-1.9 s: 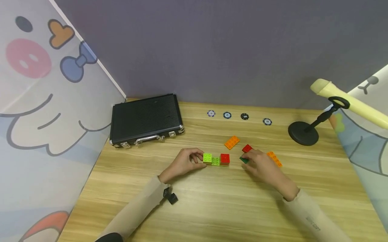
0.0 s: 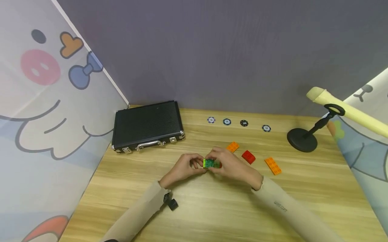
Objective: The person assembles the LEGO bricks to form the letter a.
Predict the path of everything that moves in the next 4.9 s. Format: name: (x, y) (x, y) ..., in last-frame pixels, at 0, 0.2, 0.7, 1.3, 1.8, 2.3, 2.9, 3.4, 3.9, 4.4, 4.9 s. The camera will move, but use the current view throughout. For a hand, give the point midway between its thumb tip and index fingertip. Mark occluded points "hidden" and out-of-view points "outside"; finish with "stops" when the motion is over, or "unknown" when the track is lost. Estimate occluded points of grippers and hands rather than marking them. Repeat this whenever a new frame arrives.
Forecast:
orange rectangular LEGO brick: (273, 166) (273, 166) (273, 166) (273, 166) (272, 164) (271, 162) (250, 155) (215, 161) stops
right hand: (207, 168) (205, 167) (204, 166) (207, 165) (235, 156) (274, 164) (253, 159) (215, 165) (215, 166) (215, 166) (229, 147)

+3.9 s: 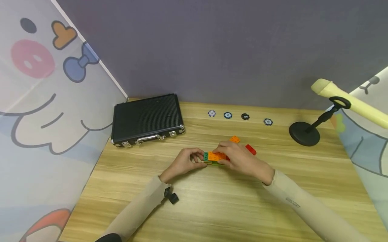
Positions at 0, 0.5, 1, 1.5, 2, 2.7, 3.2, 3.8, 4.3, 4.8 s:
orange rectangular LEGO brick: (234, 141) (234, 141) (234, 141) (232, 142) (232, 140) (217, 155) stops
right hand: (216, 161) (216, 161) (230, 142) (232, 144) (232, 142) (217, 158) stops

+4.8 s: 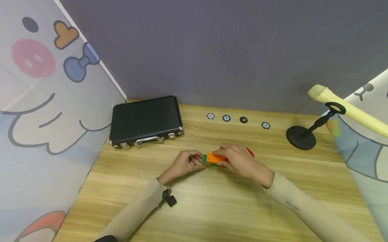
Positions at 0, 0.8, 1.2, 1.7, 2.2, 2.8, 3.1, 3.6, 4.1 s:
orange rectangular LEGO brick: (216, 158) (216, 151) stops
red curved LEGO brick: (250, 152) hidden hidden hidden (248, 153) (247, 152) (245, 156) (233, 172) (229, 171)
right hand: (215, 163) (219, 154) (217, 153) (228, 151) (247, 156) (247, 156) (244, 160) (230, 173) (225, 166)

